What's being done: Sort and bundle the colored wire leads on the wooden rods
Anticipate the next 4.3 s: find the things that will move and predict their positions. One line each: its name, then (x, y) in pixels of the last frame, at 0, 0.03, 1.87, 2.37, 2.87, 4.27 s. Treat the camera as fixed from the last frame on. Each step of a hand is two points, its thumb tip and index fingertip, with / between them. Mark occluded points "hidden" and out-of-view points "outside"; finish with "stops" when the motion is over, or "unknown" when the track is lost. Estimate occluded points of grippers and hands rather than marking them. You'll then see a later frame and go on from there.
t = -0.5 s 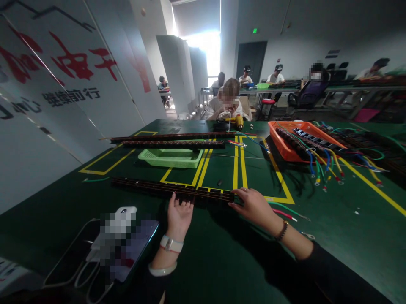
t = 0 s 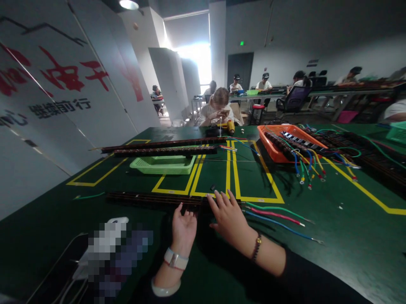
dark rod with long colored wire leads: (175, 201) (176, 201) (321, 126) (312, 130) (303, 133) (310, 137)
left hand: (184, 205)/(185, 201) (185, 205)/(186, 201) (227, 224)/(236, 235) unknown
right hand: (212, 224)/(209, 195) (211, 223)/(208, 195) (337, 135)/(364, 140) unknown

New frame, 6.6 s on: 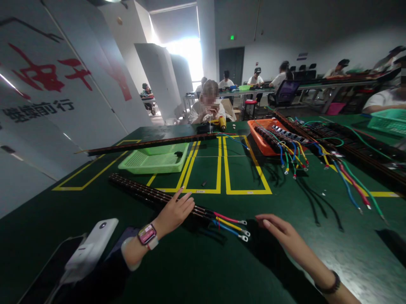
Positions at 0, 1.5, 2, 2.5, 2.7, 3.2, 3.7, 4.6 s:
dark rod with short colored wire leads: (159, 197) (168, 198) (167, 202) (172, 205) (169, 203) (167, 205) (167, 210) (166, 215)
left hand: (185, 212)/(195, 205) (252, 301)/(269, 288) (208, 227)/(208, 207) (234, 210)/(252, 221) (230, 210)/(238, 215) (228, 211)/(233, 216) (229, 213)/(232, 217) (229, 215)/(238, 219)
right hand: (264, 222)/(256, 217) (229, 226)/(228, 222) (230, 226)/(231, 220) (232, 217)/(236, 217) (232, 219)/(233, 216) (231, 221)/(232, 219) (231, 224)/(230, 219) (233, 217)/(239, 219)

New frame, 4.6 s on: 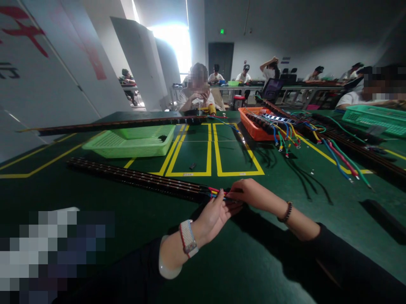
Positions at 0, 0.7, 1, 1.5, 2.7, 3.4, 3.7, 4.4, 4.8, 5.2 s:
left hand: (224, 188)/(234, 193) (222, 186)/(235, 195) (220, 186)/(235, 192) (224, 189)/(234, 197) (223, 187)/(237, 195) (240, 202)/(245, 213) (240, 203)/(243, 214) (240, 202)/(245, 212) (225, 186)/(239, 193) (222, 186)/(232, 194)
right hand: (228, 193)/(233, 197) (226, 188)/(228, 187) (231, 187)/(243, 194) (231, 193)/(241, 203) (229, 194)/(245, 205) (231, 197)/(244, 203) (228, 193)/(233, 181) (220, 196)/(224, 192) (224, 193)/(228, 195) (225, 197)/(225, 196)

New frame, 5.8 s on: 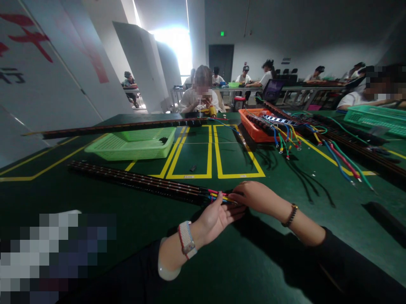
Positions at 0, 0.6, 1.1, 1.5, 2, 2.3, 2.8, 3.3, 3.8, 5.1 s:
left hand: (221, 189)/(239, 201) (222, 190)/(243, 205) (222, 190)/(239, 200) (222, 190)/(241, 201) (226, 192)/(239, 207) (227, 193)/(238, 203) (227, 193)/(239, 200) (231, 197)/(243, 204) (240, 207)/(246, 222) (227, 193)/(234, 195)
right hand: (229, 195)/(238, 200) (228, 185)/(232, 188) (230, 188)/(234, 188) (232, 200)/(244, 206) (231, 189)/(237, 195) (231, 187)/(237, 193) (232, 196)/(245, 201) (233, 200)/(244, 206) (229, 186)/(237, 186) (224, 197)/(228, 200)

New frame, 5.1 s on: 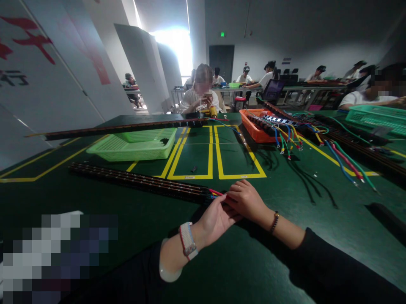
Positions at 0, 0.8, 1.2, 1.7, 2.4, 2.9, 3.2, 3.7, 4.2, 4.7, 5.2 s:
left hand: (228, 194)/(235, 196) (220, 191)/(238, 202) (222, 190)/(242, 200) (228, 193)/(241, 201) (221, 190)/(242, 199) (224, 191)/(238, 197) (225, 193)/(234, 194) (223, 190)/(235, 200) (224, 191)/(239, 200) (223, 191)/(236, 200) (233, 201)/(239, 210)
right hand: (225, 198)/(229, 201) (228, 200)/(231, 199) (230, 192)/(236, 197) (230, 185)/(235, 186) (231, 192)/(243, 196) (232, 200)/(242, 206) (233, 195)/(240, 201) (233, 187)/(243, 191) (234, 190)/(245, 194) (232, 198)/(245, 206) (232, 196)/(243, 203)

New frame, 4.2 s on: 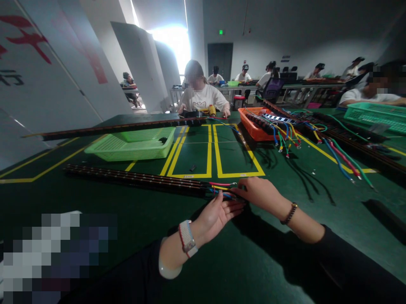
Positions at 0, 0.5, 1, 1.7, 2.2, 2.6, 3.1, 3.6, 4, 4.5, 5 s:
left hand: (222, 189)/(237, 198) (222, 189)/(234, 198) (231, 199)/(237, 208) (232, 201)/(239, 208) (224, 190)/(246, 208) (222, 189)/(237, 197) (221, 189)/(231, 198) (219, 188)/(238, 199) (218, 187)/(240, 199) (224, 190)/(239, 200) (219, 187)/(240, 197)
right hand: (233, 188)/(244, 192) (231, 196)/(244, 204) (230, 195)/(242, 201) (222, 195)/(223, 188) (226, 192)/(226, 191) (227, 196)/(226, 193) (226, 203)/(223, 196) (228, 195)/(240, 196) (229, 188)/(239, 195) (229, 179)/(231, 188) (230, 192)/(242, 199)

